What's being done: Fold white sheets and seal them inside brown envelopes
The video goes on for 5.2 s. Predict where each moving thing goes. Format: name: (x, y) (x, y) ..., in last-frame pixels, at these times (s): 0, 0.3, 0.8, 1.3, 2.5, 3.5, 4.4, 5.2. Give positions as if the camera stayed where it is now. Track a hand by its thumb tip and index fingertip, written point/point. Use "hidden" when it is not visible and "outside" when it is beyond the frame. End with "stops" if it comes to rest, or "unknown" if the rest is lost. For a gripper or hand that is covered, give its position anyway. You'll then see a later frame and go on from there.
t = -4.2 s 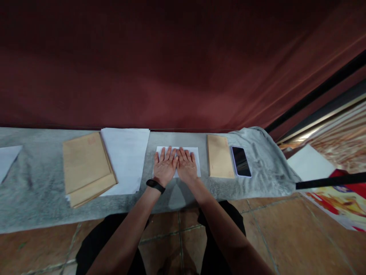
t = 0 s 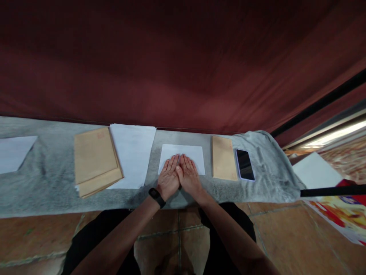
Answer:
left hand: (178, 172)/(182, 159) (177, 171)/(179, 158) (174, 167)/(170, 155) (181, 161)/(182, 150) (173, 157)/(167, 147) (179, 171)/(176, 158) (178, 171)/(175, 159) (181, 166)/(180, 156)
right hand: (178, 168)/(180, 157) (181, 167)/(183, 157) (188, 164)/(193, 154) (182, 156)/(183, 149) (191, 155)/(199, 148) (188, 166)/(191, 155) (180, 164)/(180, 154) (185, 156)/(188, 147)

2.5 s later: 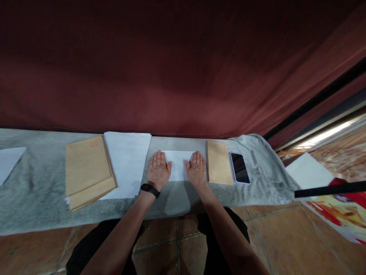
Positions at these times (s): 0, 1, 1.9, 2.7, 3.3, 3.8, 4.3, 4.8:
left hand: (169, 163)/(162, 153) (174, 178)/(171, 165) (174, 178)/(171, 165) (177, 172)/(176, 162) (179, 162)/(176, 153) (170, 163)/(166, 152) (171, 173)/(172, 160) (171, 179)/(169, 166)
right hand: (187, 161)/(195, 153) (183, 172)/(186, 161) (176, 170)/(176, 160) (181, 162)/(183, 153) (182, 162)/(183, 153) (185, 161)/(191, 152) (182, 171)/(184, 159) (185, 176)/(188, 164)

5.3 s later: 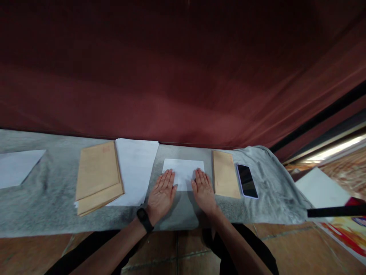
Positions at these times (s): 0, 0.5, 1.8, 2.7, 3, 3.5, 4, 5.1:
left hand: (175, 188)/(175, 174) (186, 205)/(187, 191) (179, 170)/(175, 161) (182, 183)/(182, 171) (177, 182)/(176, 170) (172, 181)/(168, 168) (180, 191)/(183, 178) (182, 173)/(183, 163)
right hand: (193, 183)/(194, 172) (178, 179)/(176, 171) (190, 171)/(194, 162) (187, 179)/(190, 168) (191, 179)/(194, 168) (193, 180)/(199, 169) (185, 186)/(185, 174) (187, 172)/(190, 163)

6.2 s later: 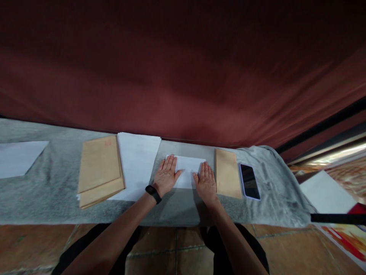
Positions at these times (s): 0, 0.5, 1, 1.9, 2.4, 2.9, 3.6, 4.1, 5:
folded white sheet: (185, 173) (187, 172) (187, 172) (184, 175) (187, 175) (187, 185) (188, 172) stops
left hand: (181, 171)/(175, 159) (177, 172)/(172, 159) (177, 172)/(171, 159) (177, 163)/(181, 160) (178, 184)/(186, 178) (174, 198)/(179, 194) (175, 173)/(170, 177) (173, 171)/(174, 169) (173, 170)/(174, 162)
right hand: (195, 175)/(203, 164) (199, 175)/(205, 165) (204, 173)/(205, 172) (189, 192)/(184, 191) (193, 189)/(190, 190) (195, 178)/(185, 179) (202, 176)/(195, 171) (200, 174)/(202, 164) (179, 188)/(180, 175)

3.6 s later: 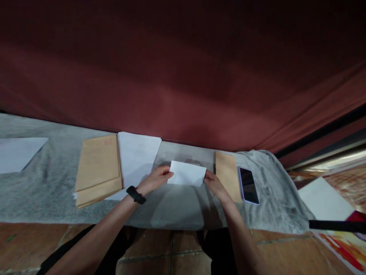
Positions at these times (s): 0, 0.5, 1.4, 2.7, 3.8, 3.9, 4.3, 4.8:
left hand: (174, 174)/(170, 179) (172, 172)/(173, 170) (172, 171)/(173, 164) (181, 181)/(176, 167) (184, 181)/(180, 167) (185, 182)/(185, 169) (187, 186)/(192, 174) (184, 177)/(180, 165)
right hand: (202, 178)/(195, 173) (200, 177)/(201, 166) (178, 189)/(179, 176) (196, 180)/(199, 170) (202, 171)/(201, 171) (202, 171)/(200, 169) (185, 177)/(184, 168) (194, 177)/(198, 166)

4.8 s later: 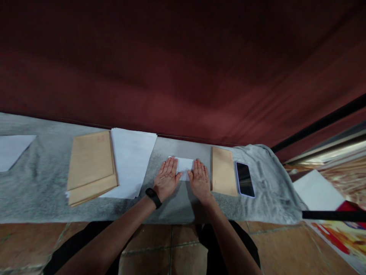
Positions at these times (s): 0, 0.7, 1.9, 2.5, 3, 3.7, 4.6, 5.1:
left hand: (180, 173)/(177, 161) (195, 180)/(201, 175) (179, 173)/(178, 161) (177, 172)/(180, 160) (178, 171)/(175, 158) (189, 184)/(192, 172) (197, 200)/(200, 184) (185, 189)/(189, 175)
right hand: (190, 172)/(195, 162) (177, 194)/(176, 183) (190, 173)/(192, 163) (182, 173)/(183, 162) (188, 172)/(192, 161) (195, 170)/(195, 161) (191, 170)/(191, 161) (188, 181)/(190, 168)

